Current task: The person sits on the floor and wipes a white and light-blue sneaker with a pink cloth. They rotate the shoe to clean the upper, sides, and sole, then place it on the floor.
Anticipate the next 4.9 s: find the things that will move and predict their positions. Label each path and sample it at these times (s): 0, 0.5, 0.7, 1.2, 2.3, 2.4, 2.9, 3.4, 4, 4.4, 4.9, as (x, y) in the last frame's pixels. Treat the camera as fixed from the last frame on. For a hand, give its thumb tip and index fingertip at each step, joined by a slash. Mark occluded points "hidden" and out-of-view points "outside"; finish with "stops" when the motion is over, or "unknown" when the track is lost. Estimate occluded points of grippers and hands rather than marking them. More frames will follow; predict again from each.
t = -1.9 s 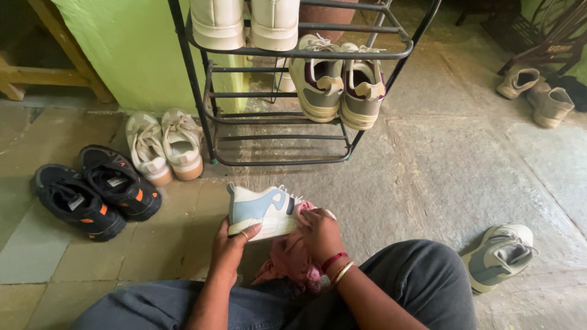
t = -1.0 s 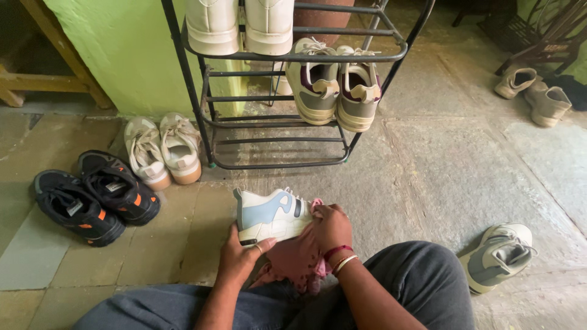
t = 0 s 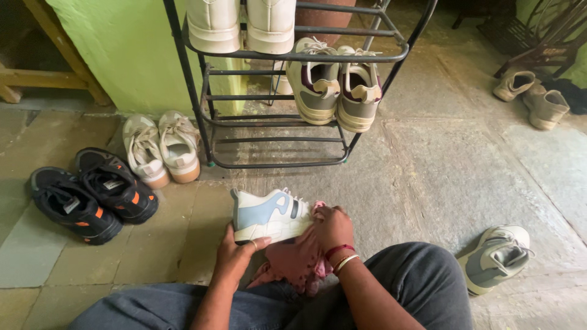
white and light-blue sneaker: (277, 216) (279, 215) (275, 216) (277, 219) (263, 211) (264, 211) (260, 210) (259, 210) (251, 204) (247, 210) (281, 211)
pink cloth: (295, 257) (280, 261) (283, 263) (300, 257) (286, 259) (286, 258) (284, 220) (271, 259) (280, 269) (300, 241) (281, 253)
left hand: (265, 240)/(248, 222) (263, 241)/(249, 222) (263, 240)/(248, 222) (262, 243)/(249, 222) (265, 239)/(233, 205) (266, 239)/(234, 202) (267, 236)/(236, 196) (255, 241)/(250, 200) (249, 227)/(238, 217) (241, 227)/(228, 221) (267, 241)/(255, 223)
right hand: (319, 216)/(316, 211) (283, 236)/(276, 226) (296, 228)/(287, 222) (326, 211)/(324, 209) (307, 217)/(303, 212) (309, 215)/(306, 205) (291, 226)/(288, 206) (289, 221)/(280, 204) (282, 234)/(272, 222) (326, 197)/(323, 192) (262, 244)/(258, 225)

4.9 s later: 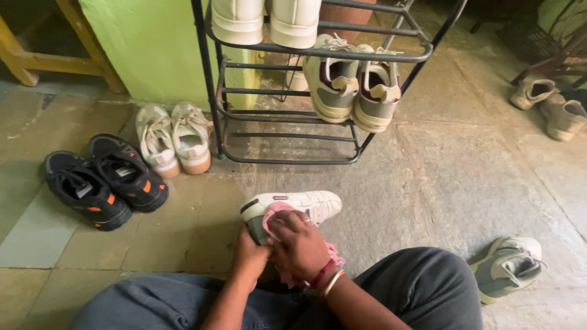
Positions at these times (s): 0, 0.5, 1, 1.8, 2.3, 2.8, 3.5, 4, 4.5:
white and light-blue sneaker: (292, 209) (283, 217) (287, 216) (286, 216) (281, 221) stops
pink cloth: (292, 252) (300, 258) (299, 258) (299, 260) (300, 267) (300, 265) (314, 256) (300, 258) (305, 260)
left hand: (276, 239)/(265, 220) (271, 244)/(261, 225) (269, 247)/(264, 225) (270, 246)/(265, 233) (262, 249)/(262, 241) (265, 240)/(261, 235) (265, 244)/(259, 232) (267, 242)/(248, 226) (264, 243)/(254, 229)
right hand: (273, 241)/(269, 223) (311, 218)/(308, 213) (300, 222)/(300, 210) (308, 225)/(301, 217) (296, 226)/(294, 214) (303, 223)/(299, 217) (335, 207)/(336, 206) (308, 225)/(303, 212) (320, 218)/(317, 210)

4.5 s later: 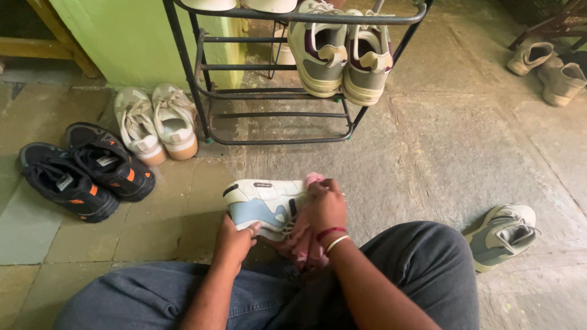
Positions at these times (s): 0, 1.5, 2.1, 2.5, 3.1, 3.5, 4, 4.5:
white and light-blue sneaker: (275, 205) (278, 205) (291, 203) (278, 206) stops
pink cloth: (301, 240) (293, 244) (320, 233) (299, 248) (293, 246) (305, 241) (309, 235) (292, 250)
left hand: (257, 226)/(247, 212) (262, 212)/(254, 209) (269, 222)/(255, 211) (264, 216)/(256, 214) (267, 222)/(254, 213) (262, 219)/(252, 215) stops
right hand: (314, 197)/(311, 190) (298, 201)/(295, 187) (275, 218)/(266, 200) (304, 195)/(300, 193) (293, 202)/(289, 192) (313, 187)/(311, 185) (320, 186)/(322, 182) (285, 205)/(281, 197)

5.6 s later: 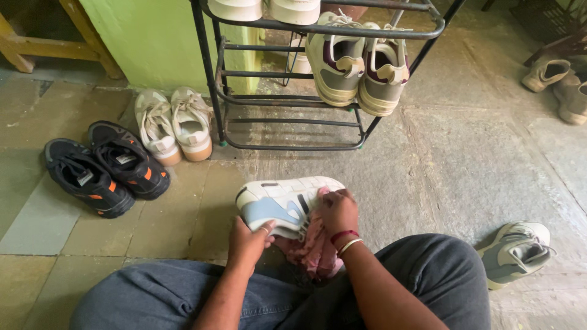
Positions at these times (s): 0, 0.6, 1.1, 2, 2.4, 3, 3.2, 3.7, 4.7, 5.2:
pink cloth: (312, 246) (297, 251) (306, 249) (303, 252) (300, 253) (299, 258) (300, 249) (297, 256) stops
left hand: (272, 222)/(266, 218) (266, 222)/(254, 213) (262, 220)/(257, 214) (262, 221)/(251, 218) (263, 220)/(248, 213) (263, 222)/(246, 211) (264, 222)/(251, 215) (265, 220)/(247, 210) (265, 222)/(247, 204) (264, 222)/(247, 209)
right hand: (320, 193)/(321, 197) (294, 214)/(288, 206) (307, 200)/(308, 192) (307, 202)/(310, 197) (296, 210)/(292, 203) (287, 222)/(285, 218) (298, 203)/(295, 196) (286, 219)/(278, 213) (295, 207)/(291, 204) (293, 225)/(294, 219)

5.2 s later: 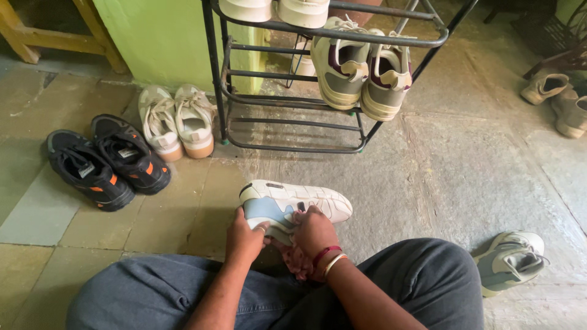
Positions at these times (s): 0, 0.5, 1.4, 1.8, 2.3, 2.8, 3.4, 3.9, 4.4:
white and light-blue sneaker: (291, 205) (291, 205) (290, 206) (290, 207) (288, 209) (288, 202) (280, 196) (287, 191) (287, 186)
pink cloth: (297, 257) (295, 254) (301, 253) (296, 254) (307, 252) (304, 250) (304, 242) (312, 241) (306, 234)
left hand: (267, 222)/(251, 209) (271, 222)/(251, 201) (270, 222)/(247, 206) (269, 224)/(249, 208) (266, 223)/(253, 219) (262, 213)/(253, 212) (259, 200)/(244, 197) (267, 205)/(235, 177) (270, 201)/(244, 170)
right hand: (295, 227)/(297, 220) (295, 211)/(290, 197) (305, 213)/(298, 205) (300, 212)/(295, 204) (317, 203)/(318, 204) (311, 198)/(307, 191) (317, 190)/(311, 186) (333, 185)/(338, 185) (323, 188)/(323, 174)

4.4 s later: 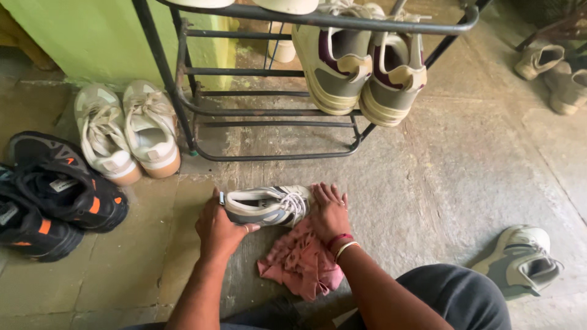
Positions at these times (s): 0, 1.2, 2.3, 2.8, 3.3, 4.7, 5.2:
white and light-blue sneaker: (273, 205) (257, 246) (241, 234) (245, 228) (244, 225) (255, 226) (270, 225)
pink cloth: (301, 258) (305, 282) (297, 279) (298, 270) (297, 267) (286, 266) (277, 286)
left hand: (253, 225)/(218, 191) (235, 260)/(196, 223) (225, 241)/(200, 216) (232, 232)/(203, 221) (220, 227)/(213, 230) (243, 253)/(231, 231) (262, 261)/(232, 221)
right hand: (315, 201)/(314, 184) (297, 255)/(291, 223) (299, 235)/(288, 226) (303, 217)/(299, 207) (314, 222)/(308, 210) (315, 216)/(312, 205) (274, 249)/(268, 238)

